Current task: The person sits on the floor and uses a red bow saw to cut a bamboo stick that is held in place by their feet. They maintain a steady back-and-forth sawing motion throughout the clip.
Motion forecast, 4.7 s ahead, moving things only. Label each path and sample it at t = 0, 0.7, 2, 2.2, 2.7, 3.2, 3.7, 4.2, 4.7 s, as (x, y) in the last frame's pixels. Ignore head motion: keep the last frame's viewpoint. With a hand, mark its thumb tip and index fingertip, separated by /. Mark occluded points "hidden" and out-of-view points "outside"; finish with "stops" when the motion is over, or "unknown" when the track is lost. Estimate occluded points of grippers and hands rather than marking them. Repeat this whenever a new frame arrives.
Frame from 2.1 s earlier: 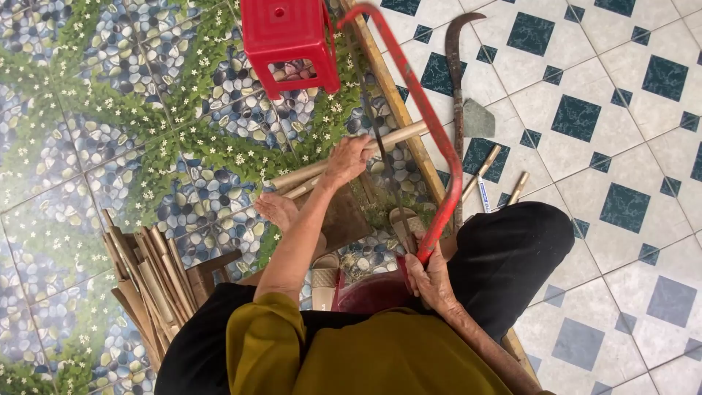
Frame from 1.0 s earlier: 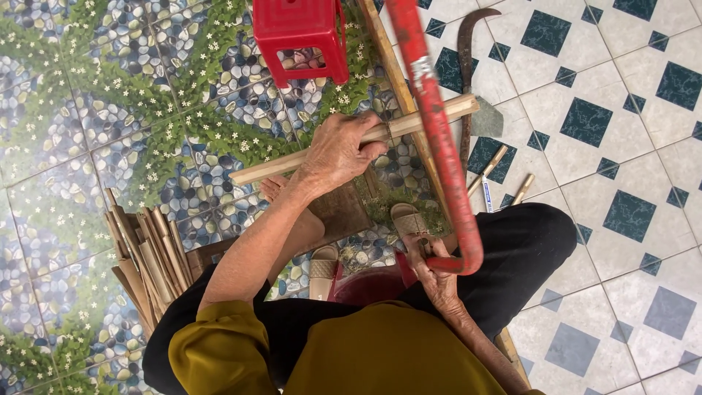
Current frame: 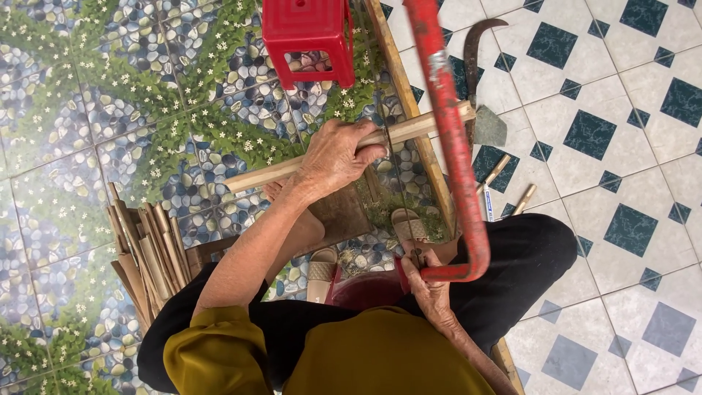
red bow saw: (444, 104) (540, 112) (429, 145) (420, 148) (388, 166) (382, 168) stops
long pale bamboo stick: (351, 148) (344, 147) (337, 184) (338, 185) (331, 187) (327, 190) (327, 186) (325, 186) (335, 178)
left hand: (384, 152)/(372, 145) (375, 145)/(372, 136) (354, 181)/(354, 179) (353, 186)/(353, 180) (349, 179)/(350, 176) (330, 117)/(334, 116) (346, 194)/(350, 177) (341, 191)/(339, 181) (337, 184)/(355, 173)
right hand: (406, 260)/(413, 265) (420, 253)/(420, 256) (395, 253)/(396, 255) (392, 254)/(392, 255) (381, 267)/(384, 264) (383, 267)/(391, 271) (384, 266)/(388, 258) stops

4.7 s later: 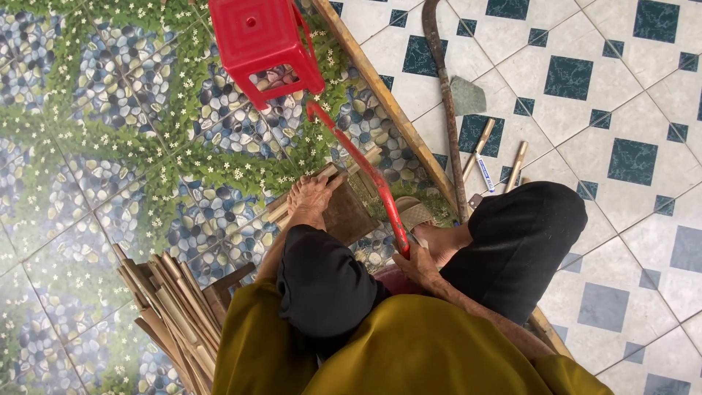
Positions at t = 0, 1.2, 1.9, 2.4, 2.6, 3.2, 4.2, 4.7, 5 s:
red bow saw: (367, 168) (369, 166) (362, 171) (368, 166) (364, 170) (339, 189) (365, 150) (359, 156) (359, 159)
left hand: (330, 190)/(344, 175) (320, 185)/(325, 179) (340, 182)/(339, 177) (338, 183)/(339, 181) (338, 183)/(339, 183) (339, 187)/(340, 179) (339, 182)/(338, 179) stops
right hand: (390, 258)/(398, 254) (398, 256)/(403, 258) (397, 259)/(407, 247) (391, 260)/(402, 244) (392, 261)/(404, 243) (404, 259)/(406, 245) (387, 245)/(403, 223) (382, 247)/(393, 228) (383, 248)/(395, 229)

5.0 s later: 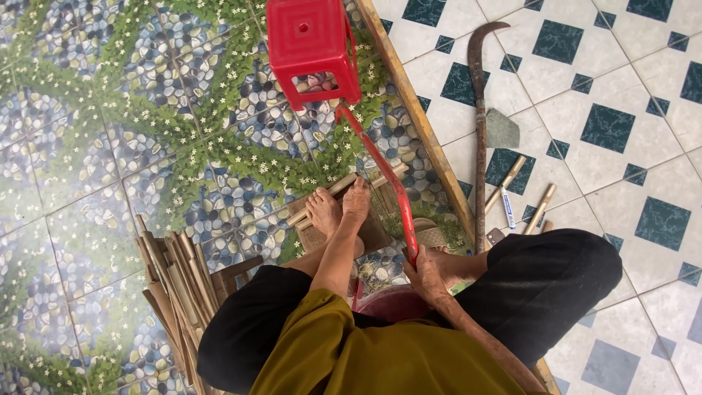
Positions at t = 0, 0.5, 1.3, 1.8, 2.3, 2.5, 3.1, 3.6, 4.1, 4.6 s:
red bow saw: (387, 172) (383, 172) (383, 169) (384, 171) (385, 175) (391, 174) (385, 171) (389, 171) (389, 173) (402, 169)
left hand: (363, 189)/(362, 190) (365, 190)/(364, 192) (363, 188)/(363, 190) (361, 189)/(363, 189) (346, 183)/(345, 193) (368, 186)/(365, 191) (371, 190)/(364, 188) (337, 185)/(346, 170) (364, 188)/(360, 180) (373, 190)/(365, 178)

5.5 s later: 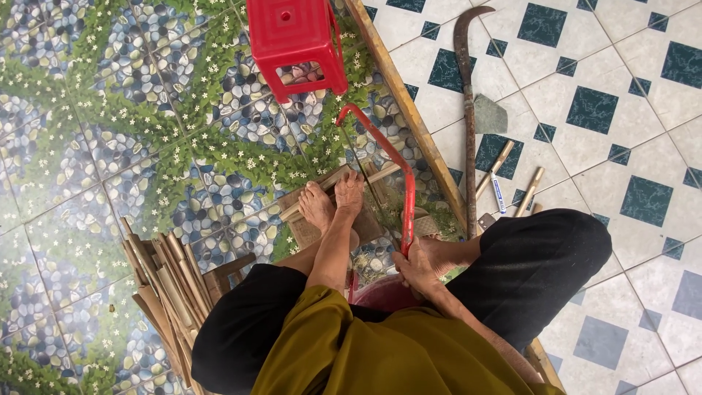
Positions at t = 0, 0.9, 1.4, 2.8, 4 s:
red bow saw: (397, 160) (392, 171) (387, 172) (383, 175) (384, 168)
left hand: (359, 178)/(357, 177) (358, 185)/(358, 180) (368, 192)/(359, 177) (361, 190)/(362, 183) (359, 187)/(359, 186)
right hand: (394, 254)/(402, 241) (390, 267)/(407, 257) (389, 268)/(412, 250) (393, 273)/(411, 251) (391, 262)/(403, 243)

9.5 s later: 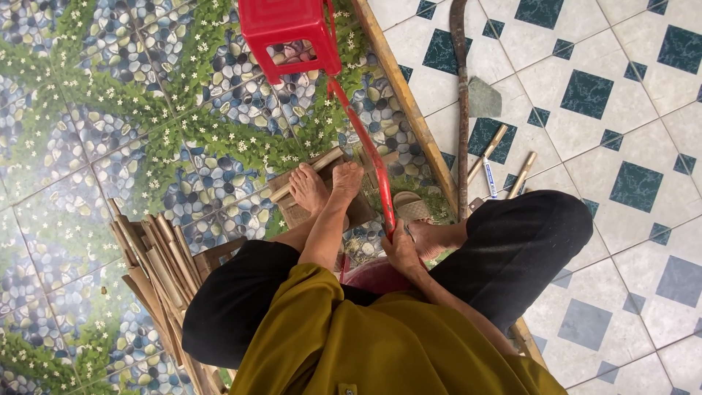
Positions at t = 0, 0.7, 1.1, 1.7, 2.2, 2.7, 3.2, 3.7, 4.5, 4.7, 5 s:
red bow saw: (370, 148) (370, 152) (367, 149) (363, 143) (374, 140) (373, 142) (366, 146) (381, 140) (384, 148) (382, 149) (378, 153)
left hand: (358, 175)/(357, 178) (360, 172)/(359, 179) (359, 174)/(357, 179) (359, 173)/(355, 179) (358, 178)/(347, 172) (357, 173)/(355, 171) (355, 175)/(350, 174) (356, 179)/(353, 171) (355, 172)/(347, 168) (354, 174)/(353, 174) (352, 176)/(353, 176)

